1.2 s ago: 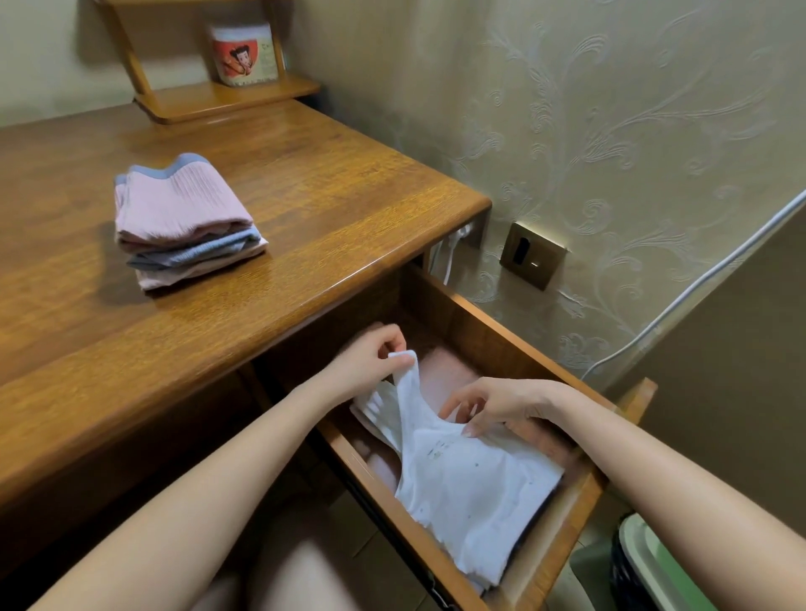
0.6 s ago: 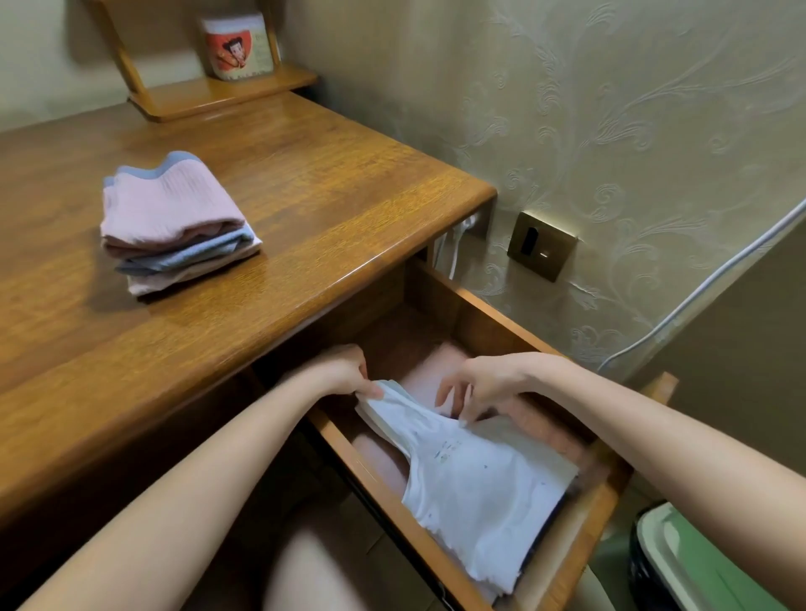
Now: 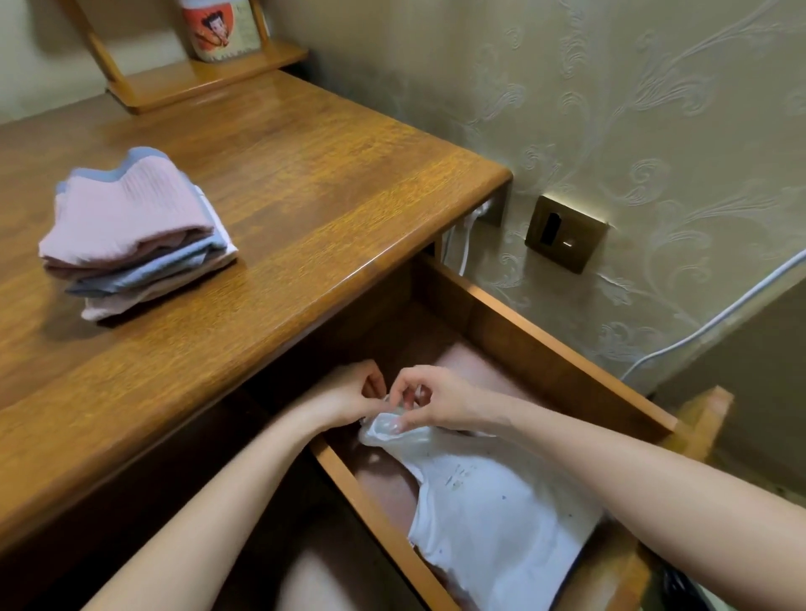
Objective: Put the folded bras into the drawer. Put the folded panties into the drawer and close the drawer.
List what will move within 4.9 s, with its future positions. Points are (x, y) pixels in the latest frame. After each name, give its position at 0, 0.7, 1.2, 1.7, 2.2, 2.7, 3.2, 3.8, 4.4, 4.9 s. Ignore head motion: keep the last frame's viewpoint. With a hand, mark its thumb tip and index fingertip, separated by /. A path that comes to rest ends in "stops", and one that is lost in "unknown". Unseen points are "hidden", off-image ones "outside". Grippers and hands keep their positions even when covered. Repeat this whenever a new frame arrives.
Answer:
stack of folded white bras: (489, 506) (495, 506) (490, 506) (493, 503) (492, 503) (495, 524) stops
stack of folded pink and blue panties: (136, 232) (136, 232) (136, 232) (136, 232) (136, 232) (136, 232) (200, 165) (465, 358) (457, 381) (470, 379)
wooden desk drawer: (481, 447) (481, 447) (481, 447) (481, 447) (481, 447) (481, 447) (481, 447) (481, 447) (481, 447) (460, 446)
left hand: (401, 404)/(386, 389) (394, 403)/(395, 390) (408, 371)/(399, 368) (375, 389)/(385, 379) (389, 382)/(368, 387) (76, 90)/outside (200, 180)/(210, 186) (506, 486)/(452, 438) (442, 443)/(408, 386) outside
right hand: (387, 430)/(391, 410) (443, 448)/(434, 439) (431, 419)/(423, 405) (451, 413)/(417, 390) (416, 412)/(405, 387) (374, 259)/(355, 255) (197, 164)/(264, 144) (458, 344)/(457, 309) (492, 401)/(439, 373) (647, 366)/(645, 330)

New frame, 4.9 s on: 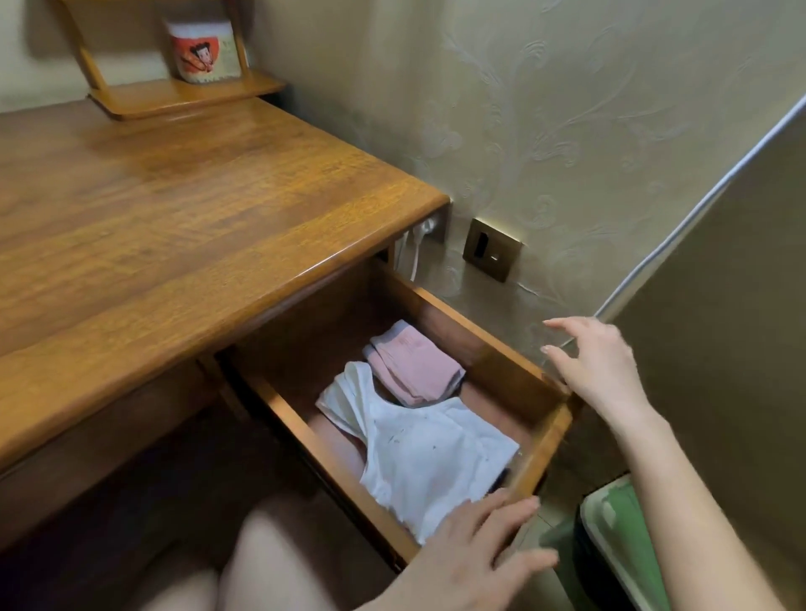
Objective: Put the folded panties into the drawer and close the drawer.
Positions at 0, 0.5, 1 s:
wooden desk drawer: (403, 406) (381, 384) (330, 335)
left hand: (525, 592)/(556, 546) (435, 494)/(440, 510) (300, 417)/(299, 366)
right hand: (545, 347)/(546, 322) (527, 335)/(557, 318) (360, 316)/(380, 296)

